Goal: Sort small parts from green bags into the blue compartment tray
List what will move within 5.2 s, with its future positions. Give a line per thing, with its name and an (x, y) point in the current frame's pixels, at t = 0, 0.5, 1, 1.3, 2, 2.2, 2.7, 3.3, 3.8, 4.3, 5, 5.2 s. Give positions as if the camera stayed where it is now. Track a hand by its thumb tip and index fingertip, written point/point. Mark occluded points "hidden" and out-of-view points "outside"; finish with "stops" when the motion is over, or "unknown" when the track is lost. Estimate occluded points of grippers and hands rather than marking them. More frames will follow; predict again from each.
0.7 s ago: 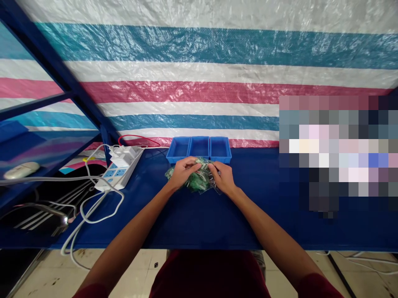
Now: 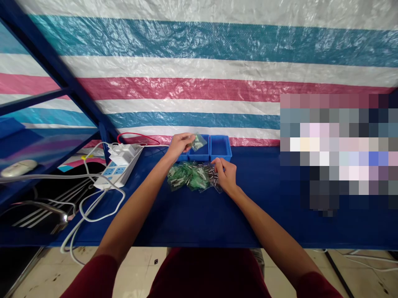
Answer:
left hand: (197, 138)/(196, 140) (189, 151)/(189, 148) (190, 156)/(191, 151) (197, 157)/(199, 153) (200, 168)/(202, 167) (200, 167)/(201, 166) (202, 166)/(202, 166) (201, 163)/(202, 163) (202, 164)/(203, 161) (202, 163)/(201, 160) (197, 158)/(199, 156) (202, 162)/(202, 162)
right hand: (218, 160)/(210, 166) (217, 160)/(219, 152) (217, 161)/(220, 152) (219, 160)/(218, 154) (211, 170)/(212, 171) (211, 164)/(212, 167) (210, 162)/(210, 163) (209, 163)/(208, 169) (212, 161)/(208, 164) (208, 165)/(204, 167) (210, 163)/(207, 165) (211, 163)/(206, 163)

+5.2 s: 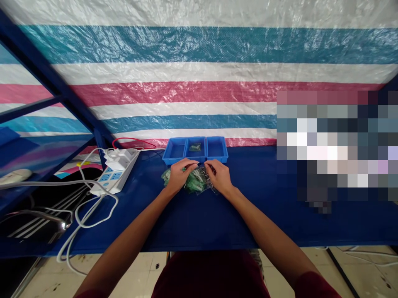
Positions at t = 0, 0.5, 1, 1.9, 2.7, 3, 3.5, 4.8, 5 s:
left hand: (197, 165)/(198, 164) (195, 158)/(197, 158) (196, 162)/(196, 161) (198, 165)/(199, 166) (193, 163)/(196, 161) (195, 163)/(196, 159) (193, 162)/(197, 164) (194, 162)/(196, 158) (200, 167)/(198, 156)
right hand: (206, 166)/(202, 166) (206, 161)/(202, 159) (200, 164)/(198, 166) (205, 166)/(200, 164) (206, 164)/(206, 171) (206, 165)/(205, 171) stops

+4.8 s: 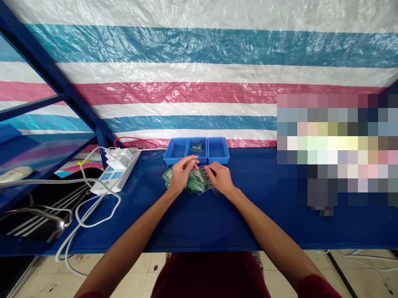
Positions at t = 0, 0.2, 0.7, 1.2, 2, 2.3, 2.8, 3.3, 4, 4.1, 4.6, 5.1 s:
thin metal pin: (196, 164) (197, 163) (196, 164) (196, 165) (196, 161) (197, 163) (188, 163) (187, 159) (182, 157) (181, 156) (176, 155) (176, 155)
left hand: (197, 161)/(198, 158) (202, 167)/(200, 156) (201, 165)/(200, 159) (194, 160)/(199, 163) (197, 162)/(198, 158) (199, 164)/(200, 158) (186, 157)/(191, 162) (187, 161)/(191, 161) (189, 169)/(190, 171) (187, 168)/(188, 170) (192, 164)/(198, 165) (201, 168)/(201, 162)
right hand: (205, 167)/(206, 174) (205, 167)/(206, 174) (206, 167)/(206, 173) (208, 165)/(206, 169) (208, 166)/(205, 168) (208, 166)/(205, 168) (208, 166)/(205, 169) (207, 166)/(205, 170) (207, 166)/(205, 170) (207, 166)/(205, 170) (204, 169)/(201, 166) (207, 167)/(204, 169)

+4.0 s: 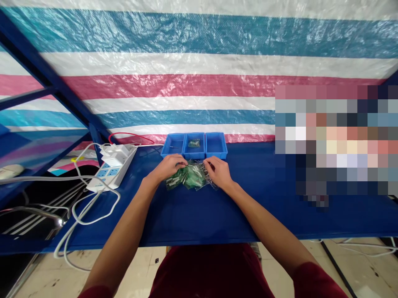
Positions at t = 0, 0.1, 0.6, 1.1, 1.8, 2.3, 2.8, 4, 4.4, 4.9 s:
left hand: (186, 165)/(187, 167) (185, 164)/(186, 166) (189, 160)/(195, 160) (198, 163)/(198, 158) (198, 162)/(201, 162) (198, 161)/(199, 156) (196, 160)/(198, 165) (198, 161)/(198, 158) (191, 157)/(194, 164) (193, 157)/(196, 162)

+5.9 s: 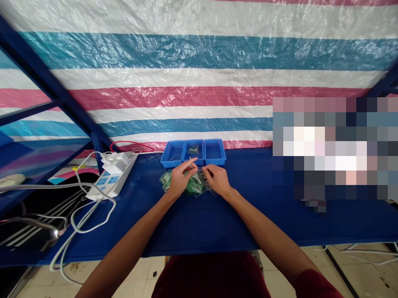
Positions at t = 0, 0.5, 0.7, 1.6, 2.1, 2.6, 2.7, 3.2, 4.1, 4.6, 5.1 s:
thin metal pin: (193, 164) (186, 166) (173, 151) (170, 156) stops
left hand: (197, 168)/(198, 160) (182, 162)/(188, 165) (174, 152)/(175, 147) (191, 173)/(190, 173) (188, 168)/(188, 170) (194, 170)/(196, 171) (194, 170)/(197, 172) (197, 171)/(198, 171) (199, 171)/(201, 168) (193, 165)/(194, 162) (196, 167)/(197, 165)

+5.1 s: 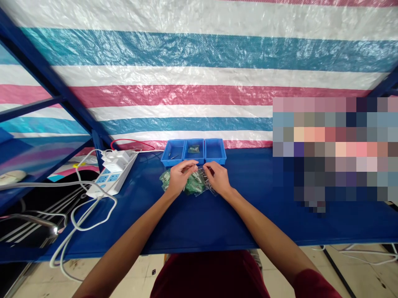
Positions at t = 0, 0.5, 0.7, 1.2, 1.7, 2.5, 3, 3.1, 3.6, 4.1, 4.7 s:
left hand: (197, 166)/(198, 164) (197, 168)/(201, 167) (196, 168)/(199, 163) (199, 169)/(198, 160) (192, 165)/(197, 168) (207, 204)/(206, 197) (206, 202)/(202, 199) (206, 203)/(202, 199) (205, 199)/(204, 200) (196, 174)/(197, 174) (197, 169)/(196, 169)

